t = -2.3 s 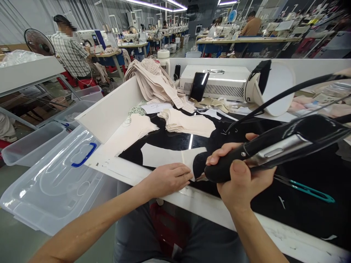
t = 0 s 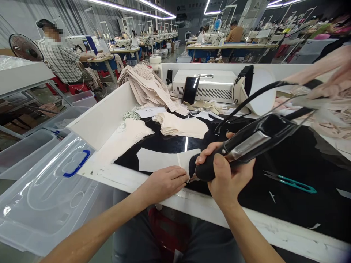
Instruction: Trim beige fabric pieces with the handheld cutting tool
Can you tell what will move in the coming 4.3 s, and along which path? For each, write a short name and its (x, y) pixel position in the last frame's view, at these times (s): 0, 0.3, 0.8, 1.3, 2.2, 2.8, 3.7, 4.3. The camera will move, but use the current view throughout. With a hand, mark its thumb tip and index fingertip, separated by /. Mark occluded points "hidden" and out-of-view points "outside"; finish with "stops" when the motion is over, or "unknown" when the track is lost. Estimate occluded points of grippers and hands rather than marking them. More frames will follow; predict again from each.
black handheld cutting tool: (247, 143) (261, 143) (273, 134) (265, 135) (266, 141) (264, 136) (274, 139) (260, 134)
beige fabric piece with white backing: (167, 161) (167, 163) (162, 168) (159, 167) (159, 168) (159, 168) (161, 168) (162, 168)
left hand: (187, 183)/(190, 179) (187, 188)/(189, 182) (199, 183)/(200, 179) (199, 178)/(198, 174) (199, 179)/(198, 174) (197, 179)/(199, 174) (192, 179)/(193, 177) (192, 179)/(195, 177)
right hand: (211, 152)/(228, 139) (221, 151)/(239, 137) (238, 137)/(249, 138) (231, 138)/(246, 141) (231, 144)/(245, 146) (231, 140)/(244, 141) (236, 142)/(254, 133) (227, 137)/(245, 129)

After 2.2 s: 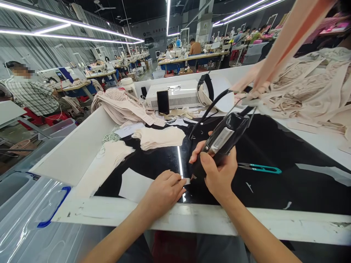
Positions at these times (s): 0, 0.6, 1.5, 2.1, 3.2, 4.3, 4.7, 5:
black handheld cutting tool: (222, 142) (219, 138) (226, 139) (214, 137) (221, 142) (225, 145) (230, 154) (230, 156)
left hand: (187, 188)/(185, 182) (185, 188)/(186, 183) (180, 190)/(181, 187) (181, 190)/(183, 186) (179, 190)/(182, 187) (174, 189)/(178, 182) (166, 190)/(174, 193) (171, 192)/(173, 194)
right hand: (197, 150)/(209, 149) (196, 147)/(208, 145) (200, 148)/(213, 136) (191, 145)/(206, 133) (196, 150)/(209, 136) (198, 154)/(214, 140) (197, 161)/(216, 147) (196, 164)/(216, 151)

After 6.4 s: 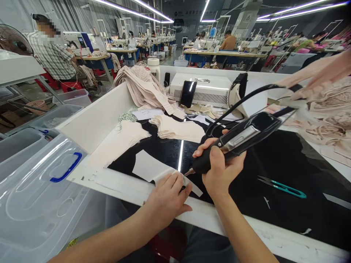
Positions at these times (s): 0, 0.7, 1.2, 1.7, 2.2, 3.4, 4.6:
black handheld cutting tool: (237, 141) (244, 151) (233, 141) (242, 144) (244, 145) (260, 149) (251, 149)
beige fabric piece with white backing: (162, 172) (166, 174) (165, 174) (166, 174) (166, 174) (170, 169) (166, 167)
left hand: (190, 210)/(189, 185) (184, 204)/(185, 186) (185, 207)/(185, 187) (185, 208)/(186, 186) (184, 206)/(186, 186) (162, 185)/(165, 184) (181, 183)/(186, 185)
right hand: (208, 145)/(223, 136) (208, 153)/(228, 144) (204, 146)/(220, 137) (209, 147)/(225, 139) (211, 147)/(227, 138) (224, 153)/(238, 139) (218, 152)/(229, 148)

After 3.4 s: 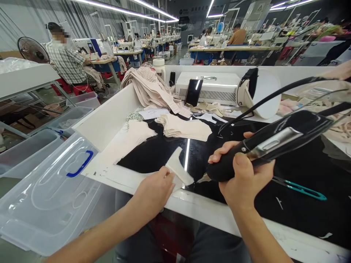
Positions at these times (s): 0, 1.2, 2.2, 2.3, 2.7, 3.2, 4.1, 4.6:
black handheld cutting tool: (269, 145) (259, 146) (263, 148) (260, 143) (245, 136) (244, 133) (256, 148) (257, 147)
beige fabric piece with white backing: (175, 167) (172, 165) (174, 166) (175, 165) (174, 166) (177, 166) (181, 174) (182, 176)
left hand: (168, 182)/(171, 181) (187, 180)/(192, 183) (183, 184)/(191, 180) (183, 185)/(191, 180) (185, 185)/(191, 180) (185, 188)/(191, 180) (191, 190)/(191, 184) (189, 192)/(189, 183)
right hand: (231, 149)/(245, 136) (224, 148)/(236, 145) (225, 151)/(240, 139) (223, 147)/(239, 137) (214, 142)/(230, 130) (213, 138)/(226, 132) (217, 151)/(234, 139) (217, 152)/(234, 140)

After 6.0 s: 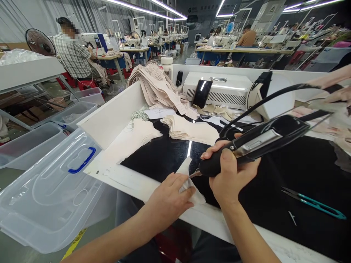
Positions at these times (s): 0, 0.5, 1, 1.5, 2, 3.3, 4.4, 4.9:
black handheld cutting tool: (254, 145) (272, 153) (282, 154) (280, 150) (264, 145) (313, 142) outside outside
beige fabric piece with white backing: (188, 183) (184, 201) (177, 197) (175, 197) (175, 199) (178, 197) (178, 199) (190, 197)
teal thread snips: (314, 203) (314, 203) (314, 203) (314, 203) (314, 203) (314, 203) (293, 191) (272, 195)
left hand: (194, 204)/(194, 190) (193, 186)/(194, 183) (185, 180)/(189, 179) (182, 189)/(188, 183) (184, 191)/(190, 183) (190, 180)/(192, 178) (186, 185)/(185, 186) (203, 194)/(188, 190)
right hand: (220, 146)/(237, 138) (227, 155)/(243, 146) (225, 156)/(241, 147) (222, 154)/(236, 152) (221, 148)/(231, 146) (240, 144)/(259, 141) (297, 197)/(291, 196) unknown

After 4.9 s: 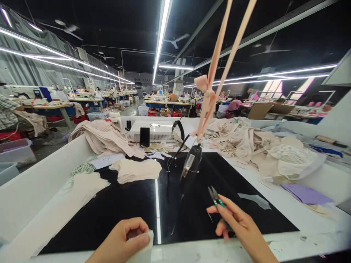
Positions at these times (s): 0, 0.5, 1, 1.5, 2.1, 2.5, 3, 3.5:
beige fabric piece with white backing: (143, 252) outside outside outside outside outside outside outside
teal thread snips: (203, 208) (187, 223) (161, 245) (157, 254) (155, 256) (156, 255) stops
left hand: (153, 238)/(143, 243) (160, 241)/(148, 247) (153, 256)/(151, 261) outside outside (147, 261)/outside stops

